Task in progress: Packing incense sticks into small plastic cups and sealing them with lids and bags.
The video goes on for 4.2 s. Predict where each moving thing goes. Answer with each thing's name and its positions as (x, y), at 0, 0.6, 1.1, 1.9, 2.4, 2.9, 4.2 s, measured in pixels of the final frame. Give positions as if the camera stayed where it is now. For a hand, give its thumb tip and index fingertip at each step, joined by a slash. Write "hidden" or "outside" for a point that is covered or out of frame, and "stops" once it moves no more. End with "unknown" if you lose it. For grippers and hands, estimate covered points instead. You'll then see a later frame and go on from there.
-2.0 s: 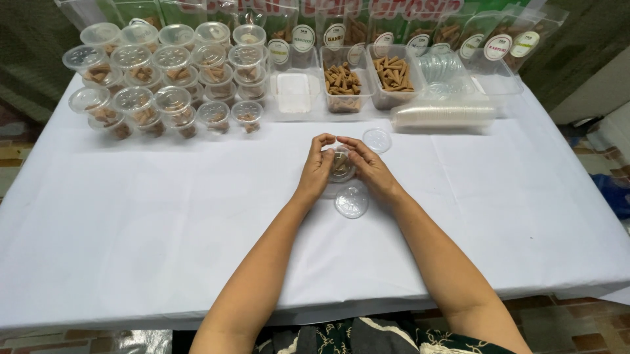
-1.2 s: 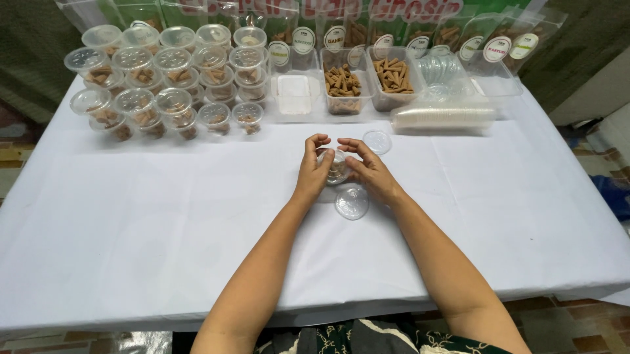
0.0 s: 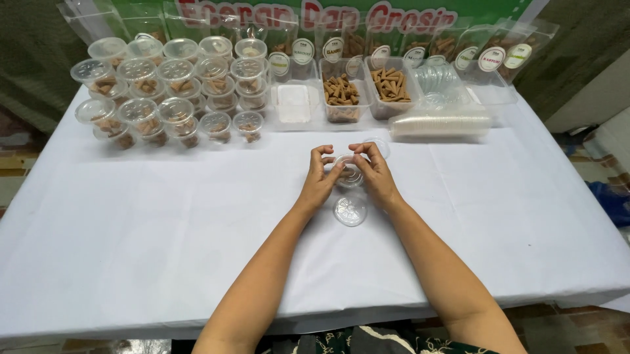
right hand: (355, 156)/(356, 154) (358, 154)/(360, 148) (359, 154)/(358, 149) (348, 161)/(348, 154) (354, 156)/(355, 150) (357, 155)/(356, 148) (344, 163)/(344, 154)

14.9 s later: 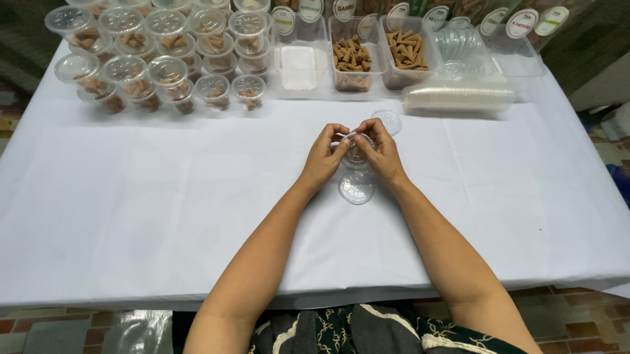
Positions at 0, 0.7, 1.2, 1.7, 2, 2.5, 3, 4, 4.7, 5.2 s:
small lidded plastic cup of incense cones: (357, 150) (354, 148) (323, 126) (263, 99) (229, 84) (210, 74) stops
left hand: (348, 140)/(347, 132) (352, 144)/(341, 124) (309, 116)/(302, 110) (233, 107)/(245, 101) (208, 112)/(212, 93) (201, 110)/(202, 88) (202, 111)/(204, 90) (214, 112)/(216, 104) (246, 118)/(230, 84) (247, 120)/(240, 93)
right hand: (356, 136)/(359, 130) (359, 133)/(359, 129) (336, 137)/(341, 121) (281, 109)/(280, 98) (251, 93)/(246, 83) (237, 78)/(231, 73) (237, 79)/(231, 75) (319, 104)/(311, 100) (380, 121)/(372, 120) (379, 120)/(370, 121)

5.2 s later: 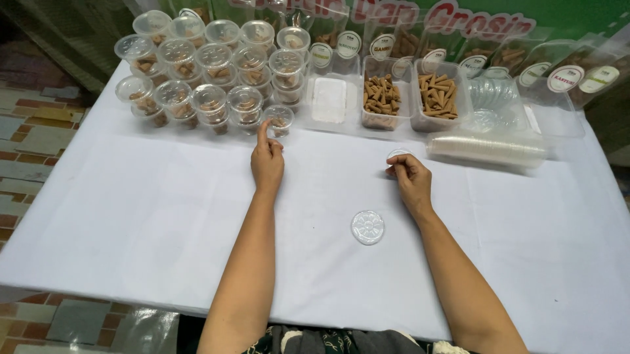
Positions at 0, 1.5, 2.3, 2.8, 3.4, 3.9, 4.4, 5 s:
small open clear plastic cup: hidden (447, 143) (388, 138) (368, 141) (371, 139) (374, 139) (381, 144) (373, 140)
brown incense cone: hidden hidden hidden hidden (377, 91) (384, 104) (377, 144) (371, 141)
left hand: (272, 147)/(269, 121) (436, 156)/(455, 133) (392, 151)/(388, 120) (377, 149)/(363, 123) (375, 150)/(366, 125) (381, 153)/(367, 127) (387, 163)/(380, 129) (384, 157)/(369, 126)
right hand: (398, 163)/(389, 162) (459, 159)/(458, 141) (457, 159)/(453, 144) (432, 138)/(421, 131) (385, 100)/(379, 94) (380, 110)/(384, 105) (378, 153)/(378, 152) (384, 104)/(383, 107)

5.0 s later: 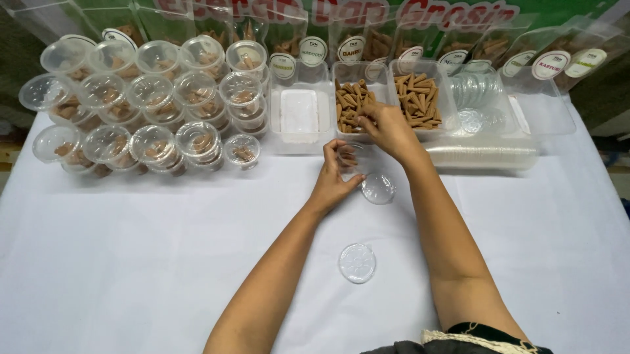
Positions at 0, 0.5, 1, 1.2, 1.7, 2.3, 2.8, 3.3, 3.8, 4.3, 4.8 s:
brown incense cone: hidden (350, 121) (360, 113) (349, 149) (350, 156) (350, 160) (349, 159) hidden hidden hidden hidden
brown incense cone: hidden hidden hidden hidden hidden hidden (360, 96) (362, 140) (353, 158) stops
right hand: (358, 118)/(357, 120) (351, 119)/(350, 120) (358, 125)/(359, 112) (356, 154)/(352, 149) (358, 164)/(354, 158) (376, 116)/(372, 115) (362, 115)/(358, 107) (365, 140)/(362, 137) (360, 165)/(356, 162) (360, 148)/(363, 155) (351, 151)/(361, 165)

